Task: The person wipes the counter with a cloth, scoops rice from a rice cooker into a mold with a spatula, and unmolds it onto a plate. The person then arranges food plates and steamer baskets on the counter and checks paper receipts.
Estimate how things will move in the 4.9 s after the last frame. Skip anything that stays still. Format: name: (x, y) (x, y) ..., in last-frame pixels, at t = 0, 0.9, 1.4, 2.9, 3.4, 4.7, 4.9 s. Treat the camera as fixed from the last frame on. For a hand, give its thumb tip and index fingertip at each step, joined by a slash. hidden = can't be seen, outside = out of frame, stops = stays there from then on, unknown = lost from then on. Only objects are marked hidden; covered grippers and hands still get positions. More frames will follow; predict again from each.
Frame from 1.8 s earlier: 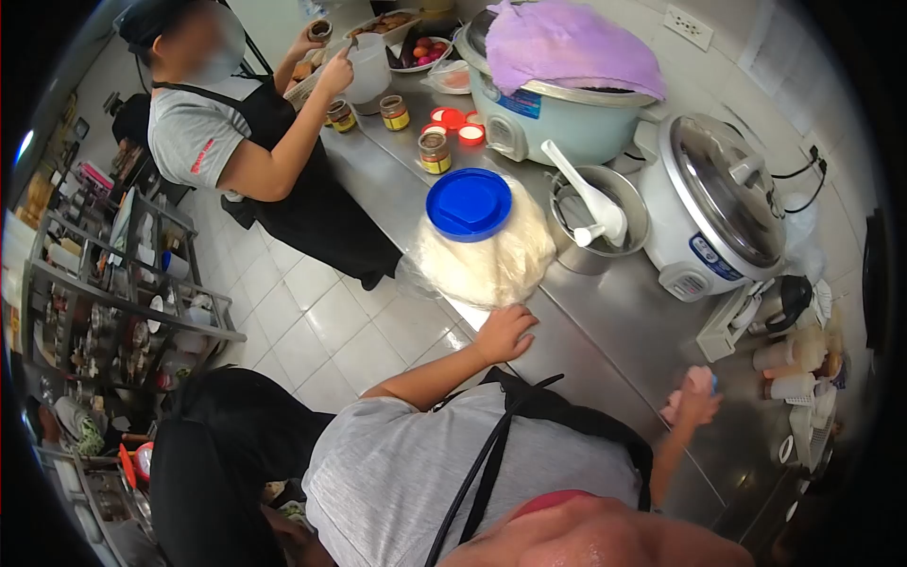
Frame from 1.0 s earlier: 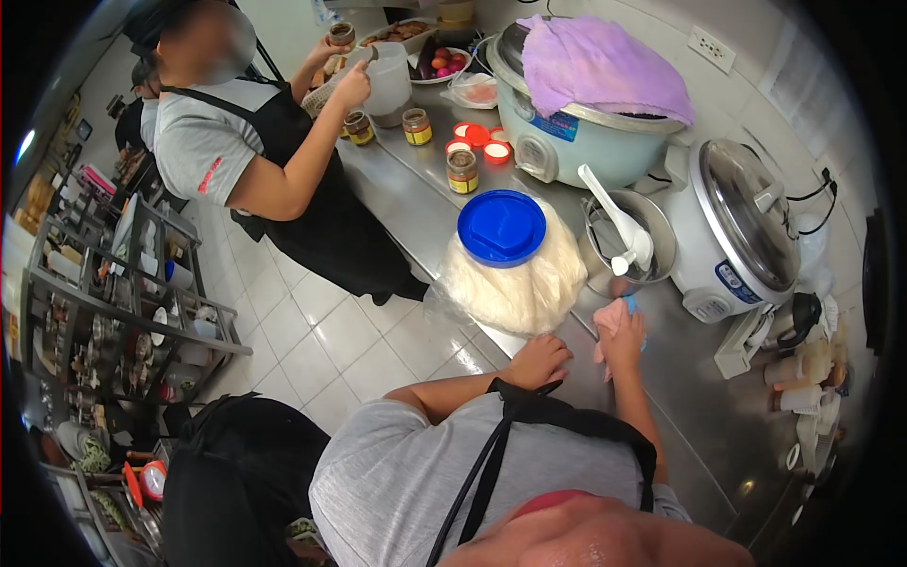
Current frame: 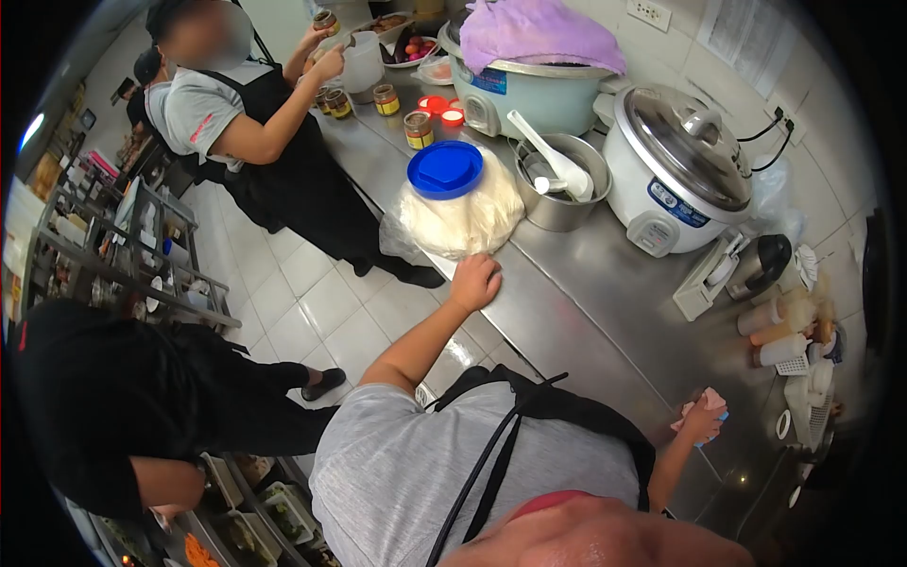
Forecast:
pink and blue cloth: (703, 411) (511, 266) (614, 369) (490, 293) (624, 472) (672, 538) (741, 487)
left hand: (499, 277)/(497, 270) (491, 289)/(495, 273) (493, 288)/(494, 272) (477, 276)/(481, 262) (527, 298)/(535, 284) (604, 336)/(611, 314) (604, 336)/(611, 314)
right hand: (705, 399)/(725, 406) (501, 285)/(516, 257) (606, 366)/(633, 354) (482, 320)/(489, 290) (609, 474)/(628, 461) (681, 533)/(691, 530) (731, 485)/(750, 479)

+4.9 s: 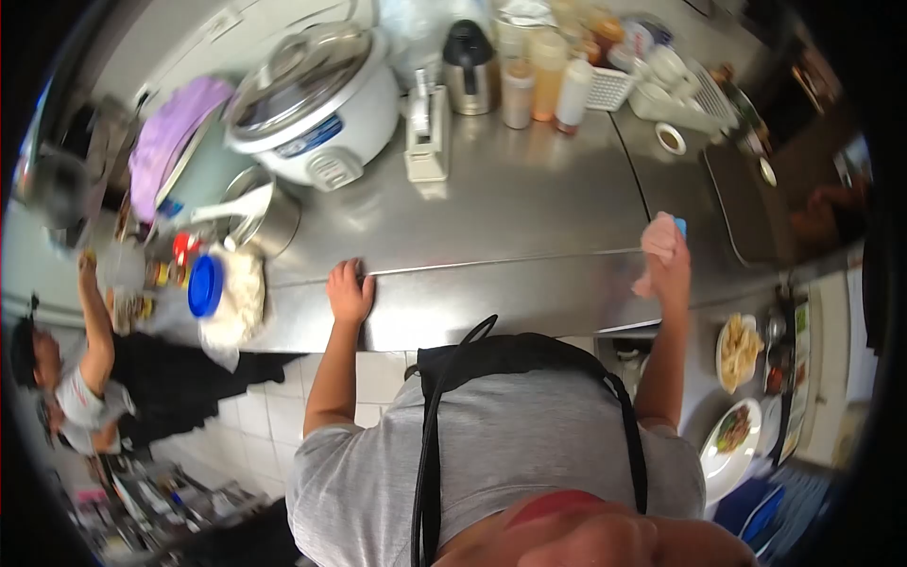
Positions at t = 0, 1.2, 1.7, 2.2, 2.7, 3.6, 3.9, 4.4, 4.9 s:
pink and blue cloth: (660, 244) (502, 194) stops
purple towel: (170, 139) (170, 139) (168, 147) (171, 147) (224, 77) (403, 72) (224, 66) (143, 126) (174, 179)
steel rice cooker lid: (298, 77) (298, 77) (298, 77) (298, 77) (298, 77) (282, 39) (222, 61) (193, 124) (129, 148)
left hand: (370, 279)/(355, 260) (199, 277)/(199, 265) (173, 302)/(173, 295) (164, 320)/(167, 316) (153, 213)/(159, 206) (237, 20)/(248, 35) (184, 72)/(199, 67) (166, 137)/(178, 112) (110, 181)/(127, 164)
right hand: (649, 252)/(668, 224) (213, 201)/(217, 185) (171, 120)/(194, 93) (174, 127)/(188, 108) (250, 26)/outside (447, 38)/(435, 30) (199, 85)/(204, 76) (125, 160)/(116, 135) (162, 178)/(163, 177)

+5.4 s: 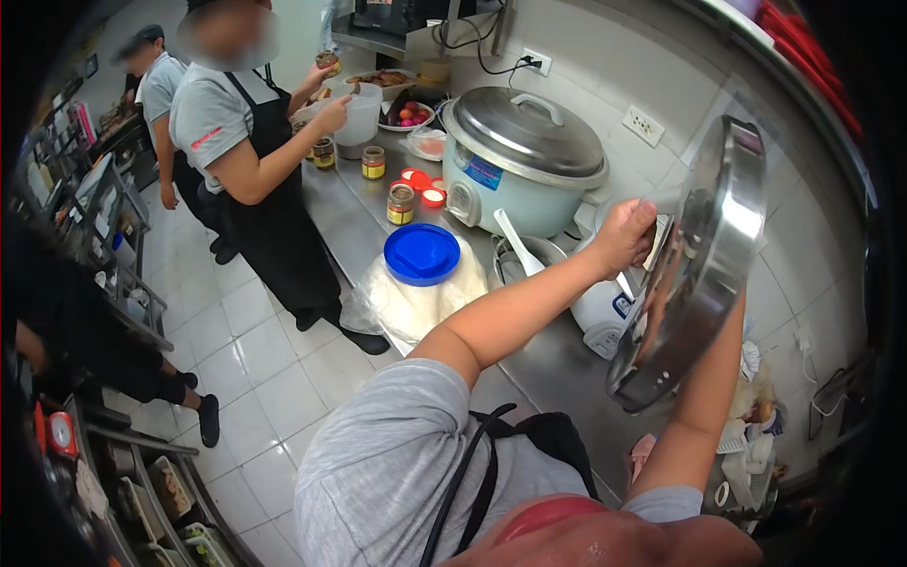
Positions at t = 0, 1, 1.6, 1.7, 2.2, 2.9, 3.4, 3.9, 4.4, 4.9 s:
purple towel: (684, 340) (705, 422) (712, 474) (720, 468) (753, 183) (625, 141) (568, 132) stops
steel rice cooker lid: (694, 262) (579, 166) (547, 125) (551, 131) (555, 128) (545, 125) stops
white rice spatula: (523, 251) (523, 251) (523, 251) (523, 251) (523, 251) (523, 251) (523, 251) (532, 260) (563, 296) (560, 282)
white-handled metal utensil: (523, 290) (523, 290) (523, 290) (523, 290) (523, 290) (523, 290) (525, 295) (556, 309) stops
left hand: (648, 200)/(653, 226) (588, 100)/(579, 102) (564, 93)/(559, 85) (569, 97)/(562, 87) (565, 85)/(549, 76) unknown
right hand: (691, 227)/(689, 206) (756, 435)/(766, 405) (737, 480)/(758, 457) (746, 472)/(766, 449) (687, 90)/(705, 85) unknown

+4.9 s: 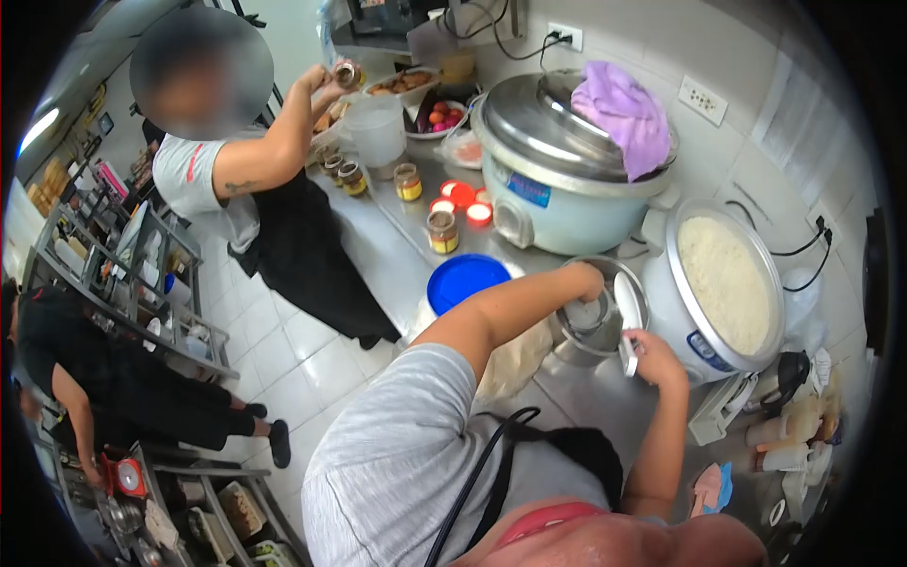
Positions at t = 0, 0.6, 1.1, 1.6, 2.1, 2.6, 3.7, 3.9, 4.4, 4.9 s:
white rice spatula: (628, 312) (617, 304) (623, 304) (636, 291) (651, 300) (664, 311) (635, 315) (638, 301) (667, 312) (658, 305)
white-handled metal utensil: (628, 357) (625, 360) (627, 360) (630, 352) (632, 356) (633, 357) (614, 355) (607, 340) (640, 354) (636, 347)
left hand: (581, 296)/(583, 292) (576, 297)/(581, 284) (574, 304)/(570, 299) (483, 287)/(478, 264) (319, 286)/(291, 260) (323, 294)/(300, 262) (466, 271)/(467, 258) (563, 292)/(571, 278) (576, 317)/(581, 291) (581, 294)/(580, 293)
right hand: (637, 354)/(627, 336) (636, 347)/(629, 335) (636, 347)/(629, 332) (634, 344)/(625, 334) (627, 345)/(624, 335) (631, 350)/(627, 340) (586, 394)/(622, 347) (586, 361)/(609, 339) (632, 359)/(643, 344) (634, 352)/(640, 339)

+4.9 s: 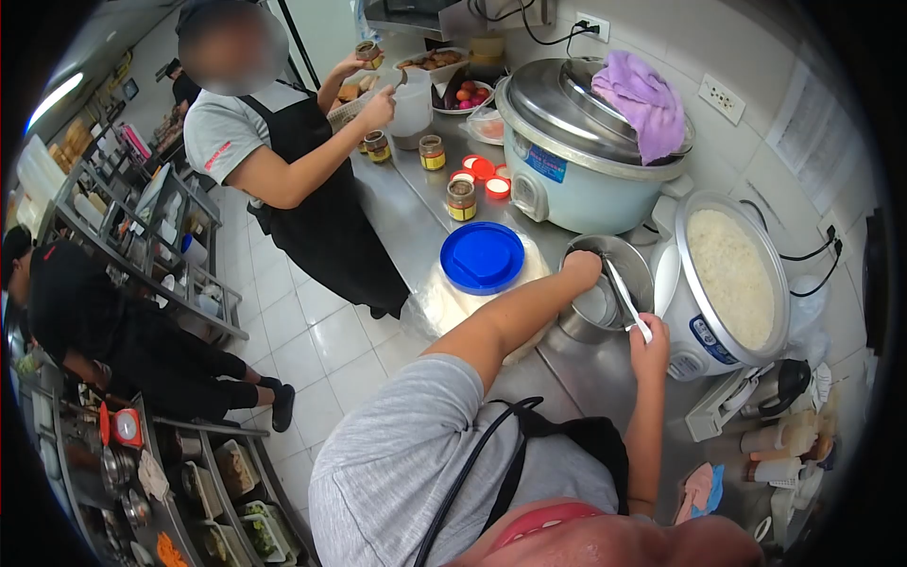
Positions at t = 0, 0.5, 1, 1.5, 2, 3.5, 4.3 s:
white rice spatula: (665, 291) (665, 294) (647, 294) (668, 300) (643, 294) (769, 268) (733, 294)
small metal rice mold: (595, 301) (599, 294) (615, 257) (608, 260) (600, 250) (715, 196) (721, 201)
left hand: (590, 270)/(589, 270) (601, 269)/(601, 256) (597, 257)/(613, 239) (583, 269)/(598, 244) (580, 261)/(582, 231) (700, 186)/(692, 184) (716, 194)/(694, 183)
right hand: (637, 329)/(643, 317) (651, 334)/(657, 320) (640, 338)/(653, 302) (651, 342)/(668, 306) (641, 350)/(651, 312) (740, 243)/(736, 232) (749, 313)/(743, 307)

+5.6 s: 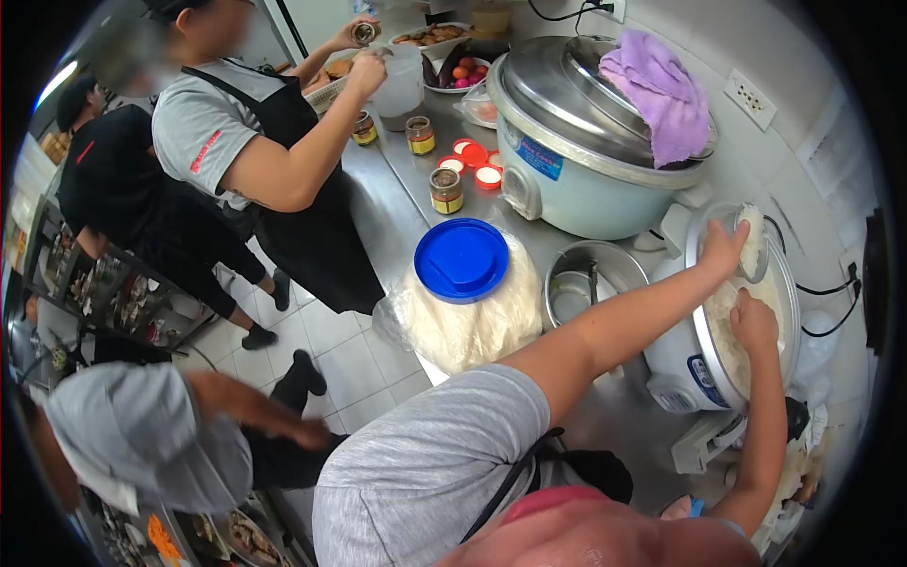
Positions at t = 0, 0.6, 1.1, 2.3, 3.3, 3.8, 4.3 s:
white rice spatula: hidden (765, 336) (763, 253) hidden (765, 256) (777, 287) (774, 284)
small metal rice mold: (748, 245) (742, 235) (745, 252) (748, 234) (747, 259) (754, 281) (757, 284)
left hand: (744, 223)/(721, 223) (735, 233)/(714, 221) (740, 242)/(741, 241) (737, 231)/(731, 229) (745, 244)/(746, 243) (755, 252)/(758, 264) (753, 265)/(754, 267)
right hand: (738, 312)/(744, 299) (772, 364)/(773, 382) (766, 298)/(776, 272) (742, 339)/(744, 332) (768, 311)/(776, 268) (784, 340)/(778, 296) (781, 335)/(778, 289)

